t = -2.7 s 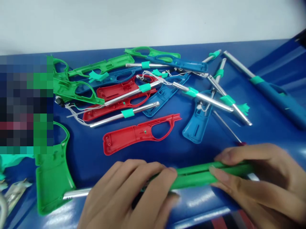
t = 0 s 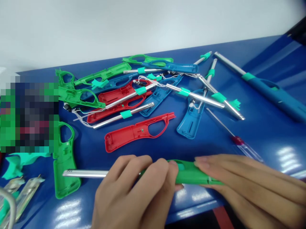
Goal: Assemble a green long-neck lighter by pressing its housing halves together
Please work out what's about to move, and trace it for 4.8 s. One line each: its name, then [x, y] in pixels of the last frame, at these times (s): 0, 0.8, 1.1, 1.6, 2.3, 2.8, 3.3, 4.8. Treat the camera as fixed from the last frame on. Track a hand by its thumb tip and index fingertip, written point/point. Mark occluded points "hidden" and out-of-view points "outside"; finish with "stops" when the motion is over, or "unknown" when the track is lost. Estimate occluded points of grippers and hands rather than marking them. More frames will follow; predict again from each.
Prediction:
green long-neck lighter: [153, 173] [149, 189] [154, 208] [125, 227] outside [118, 228] outside outside
left hand: [182, 179]/[184, 167] [168, 195]/[188, 178] [168, 213]/[180, 199] [147, 216]/[163, 206] unknown
right hand: [223, 188]/[199, 182] [215, 200]/[210, 189] [208, 210]/[222, 192] [215, 218]/[240, 196] [211, 201]/[252, 218] [199, 190]/[229, 196] [208, 199]/[234, 197] [203, 228]/[196, 228]

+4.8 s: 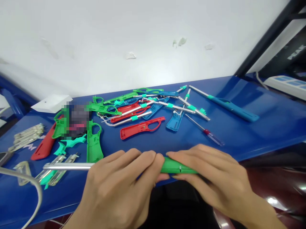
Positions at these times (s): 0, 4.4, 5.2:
green long-neck lighter: [134, 165] [153, 159] [158, 156]
left hand: [148, 165]/[161, 163] [144, 135]/[152, 133] [153, 142]/[162, 145]

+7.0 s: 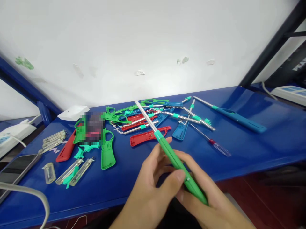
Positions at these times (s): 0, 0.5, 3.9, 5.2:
green long-neck lighter: [167, 149] [169, 148] [171, 149] [159, 156]
left hand: [183, 162]/[171, 140] [182, 182]/[175, 143] [209, 186]/[173, 166] [181, 156]/[173, 154]

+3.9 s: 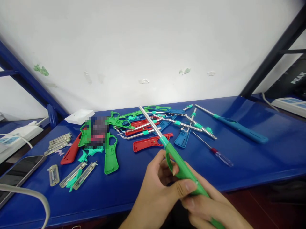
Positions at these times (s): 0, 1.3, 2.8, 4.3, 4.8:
green long-neck lighter: [175, 156] [162, 163] [159, 149] [175, 167] [174, 167]
left hand: [211, 194]/[176, 174] [184, 164]/[177, 161] [154, 143]/[153, 140] [159, 169]/[167, 166] [159, 168]/[166, 169]
right hand: [182, 196]/[168, 168] [185, 175]/[177, 166] [193, 165]/[191, 154] [211, 173]/[204, 160] [210, 173]/[202, 159]

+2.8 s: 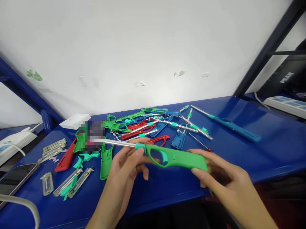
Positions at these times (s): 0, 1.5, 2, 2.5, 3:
green long-neck lighter: [155, 153] [172, 170] [171, 170] [174, 173] [180, 179]
left hand: [149, 147]/[149, 144] [156, 173]/[164, 169] [156, 171]/[164, 172] [165, 178]/[172, 169] [172, 181]/[177, 177]
right hand: [189, 167]/[187, 156] [208, 174]/[200, 161] [206, 175]/[199, 160] [198, 178]/[197, 174] [205, 179]/[201, 178]

